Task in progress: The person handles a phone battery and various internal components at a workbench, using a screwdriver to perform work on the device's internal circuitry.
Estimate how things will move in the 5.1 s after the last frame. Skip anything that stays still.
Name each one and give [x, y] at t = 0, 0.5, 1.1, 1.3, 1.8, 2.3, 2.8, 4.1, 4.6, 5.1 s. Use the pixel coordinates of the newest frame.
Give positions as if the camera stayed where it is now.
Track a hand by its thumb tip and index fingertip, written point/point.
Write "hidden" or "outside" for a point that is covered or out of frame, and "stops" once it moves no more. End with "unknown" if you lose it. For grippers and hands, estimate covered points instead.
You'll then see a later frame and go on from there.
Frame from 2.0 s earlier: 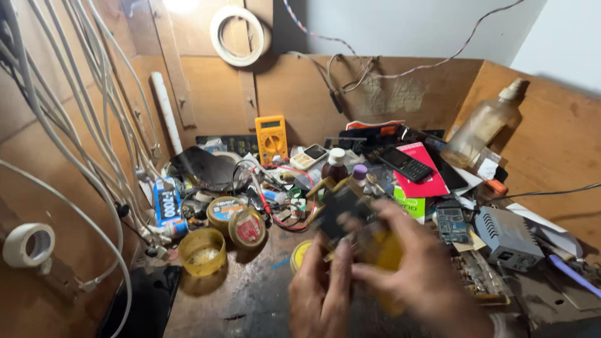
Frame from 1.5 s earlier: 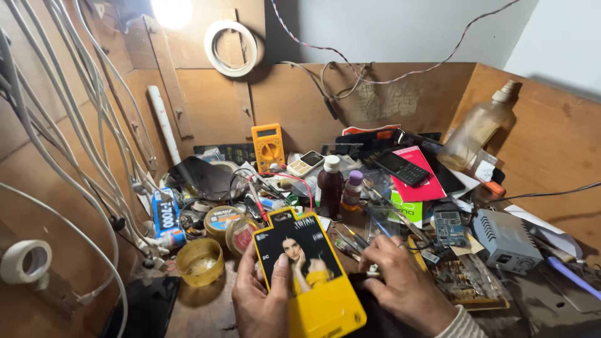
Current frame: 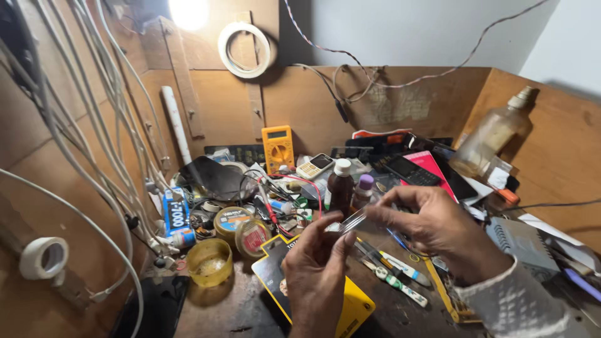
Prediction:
yellow and black packaging card: [315, 289] [315, 289] [315, 289] [315, 289] [315, 289] [315, 289] [315, 289] [322, 328] outside outside
clear blister pack with battery: [355, 221] [340, 212] [345, 222] [343, 221] [339, 219] [326, 223] [343, 257] [387, 267] [337, 252] [330, 287]
left hand: [351, 235]/[341, 215] [316, 231]/[312, 213] [321, 237]/[318, 223] [327, 241]/[322, 226] [311, 234]/[311, 217] [306, 227]/[306, 217] [285, 305]/[251, 302] [289, 298]/[315, 285] [249, 286]/[333, 287] [274, 277]/[354, 297]
right hand: [378, 208]/[380, 219] [366, 201]/[357, 210] [360, 207]/[345, 211] [358, 204]/[342, 206] [359, 214]/[344, 200] [352, 198]/[336, 210] [357, 248]/[353, 258] [402, 265]/[394, 265] [361, 233]/[352, 217] [338, 259]/[326, 239]

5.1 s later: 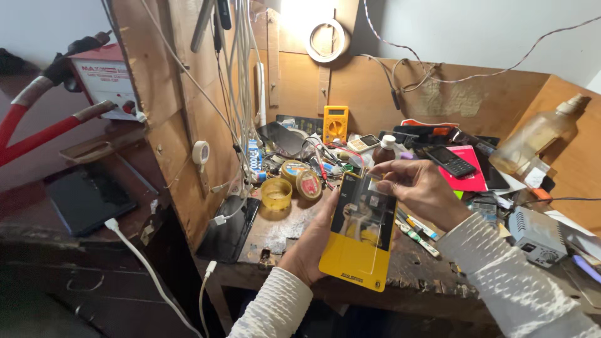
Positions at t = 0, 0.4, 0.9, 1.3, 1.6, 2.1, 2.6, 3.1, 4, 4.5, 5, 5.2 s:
yellow and black packaging card: [360, 231] [361, 232] [356, 223] [346, 203] [353, 209] [419, 174] [429, 133] [407, 143] stops
clear blister pack with battery: [368, 205] [364, 211] [359, 228] [351, 207] [357, 211] [420, 175] [432, 133] [407, 146] stops
round tin with yellow lid: hidden hidden hidden hidden hidden [357, 218] [359, 226] [359, 227] [354, 164] [363, 130] stops
left hand: [334, 184]/[386, 205] [332, 190]/[378, 205] [329, 183]/[367, 189] [315, 179]/[354, 184] [328, 180]/[357, 183] [374, 233]/[345, 190] [345, 222]/[345, 204] [355, 228]/[345, 209] [359, 174]/[344, 149] [365, 140]/[355, 121] [368, 166]/[357, 145] [369, 223]/[357, 207]
right hand: [377, 187]/[370, 175] [368, 198]/[371, 185] [362, 221]/[367, 209] [339, 234]/[368, 198] [339, 240]/[371, 201] [400, 199]/[431, 181] [415, 153]/[446, 134] [428, 151]/[440, 144] [369, 210]/[371, 201] [368, 207]/[371, 202] [369, 204]/[374, 198] [373, 205]/[374, 202]

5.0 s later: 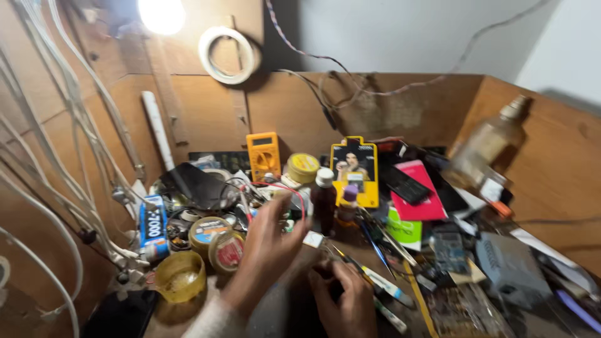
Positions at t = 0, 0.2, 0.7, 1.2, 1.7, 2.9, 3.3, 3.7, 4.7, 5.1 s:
black keypad phone: [404, 184] [404, 184] [402, 184] [401, 184] [303, 261] [264, 255] [268, 256] [272, 256] [281, 261] [285, 263]
left hand: [305, 223]/[288, 196] [316, 305]/[299, 279] [312, 313]/[304, 291] [322, 311]/[312, 298] [291, 234]/[303, 237] [225, 234]/[277, 234] [238, 237]/[286, 233] [235, 239]/[282, 233] [262, 236]/[278, 239] [259, 237]/[275, 246]
right hand: [313, 276]/[320, 264] [318, 279]/[319, 273] [385, 202]/[392, 194] [395, 196]/[408, 183] [298, 282]/[315, 241] [280, 296]/[296, 278] [290, 284]/[295, 269] [290, 287]/[297, 273] [298, 278]/[301, 269] [297, 274]/[301, 276]

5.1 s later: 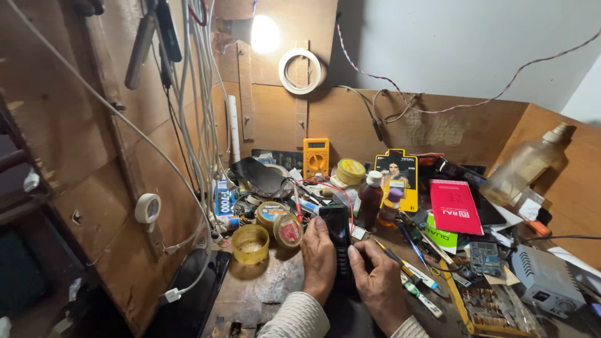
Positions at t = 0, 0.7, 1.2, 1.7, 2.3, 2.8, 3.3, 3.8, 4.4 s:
black keypad phone: [338, 242] [345, 238] [371, 253] [374, 250] [341, 229] [341, 234] [346, 242] [345, 238] [346, 232]
glossy black phone case: hidden hidden hidden [378, 248] [460, 195] [446, 209] stops
left hand: [319, 217]/[329, 229] [327, 215]/[336, 229] [362, 226]/[364, 240] [387, 264]/[369, 232] [321, 209]/[342, 223] [326, 213]/[344, 227] [335, 217]/[348, 228] [345, 223]/[349, 227] [351, 229]/[353, 225]
right hand: [351, 249]/[353, 252] [360, 218]/[353, 213] [378, 230]/[367, 229] [388, 230]/[380, 225] [487, 216]/[483, 211] [365, 250]/[365, 243] [363, 262]/[360, 256] [360, 260]/[356, 246] [359, 257]/[363, 255]

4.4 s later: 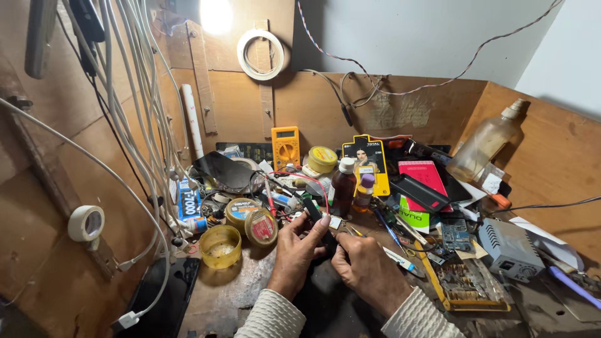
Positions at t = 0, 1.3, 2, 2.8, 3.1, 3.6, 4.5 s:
black keypad phone: [320, 223] [325, 225] [325, 221] [315, 230] [312, 232] [315, 237] [322, 245]
dark phone back cover: hidden [329, 226] [327, 221] [339, 220] [370, 228] [376, 231] [387, 236]
black phone battery with white label: hidden hidden hidden [318, 235] [314, 239] [318, 242] [323, 249]
left hand: [325, 220]/[328, 215] [333, 229]/[325, 212] [335, 230]/[327, 212] [320, 223]/[324, 214] [290, 211]/[319, 211] [298, 211]/[324, 218] [306, 217]/[325, 226]
right hand: [336, 249]/[339, 246] [343, 246]/[341, 234] [341, 247]/[342, 246] [351, 239]/[350, 221] [383, 238]/[385, 223] [332, 226]/[331, 224] [336, 217]/[337, 227]

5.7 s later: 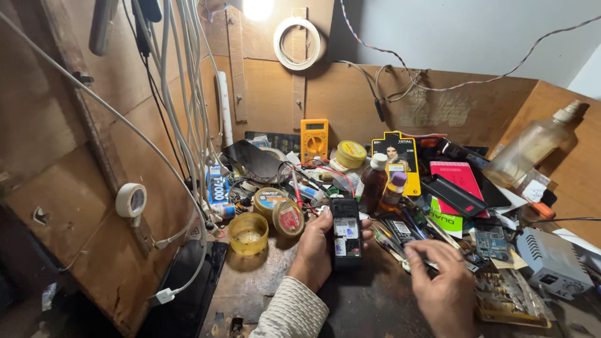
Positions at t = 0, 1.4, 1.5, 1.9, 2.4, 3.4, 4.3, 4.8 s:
black keypad phone: [346, 234] [345, 259] [346, 256] [345, 249] [350, 247] [349, 257] stops
left hand: [326, 208]/[354, 212] [358, 242]/[343, 231] [355, 236]/[345, 228] [363, 248]/[343, 227] [365, 252]/[348, 218] [359, 267]/[349, 230] [360, 259]/[350, 228] [359, 256]/[349, 229]
right hand: [410, 250]/[414, 246] [418, 261]/[416, 254] [440, 245]/[437, 241] [419, 220]/[421, 217] [405, 219]/[410, 215] [402, 259]/[408, 250] [433, 237]/[435, 236] [414, 225]/[417, 222]

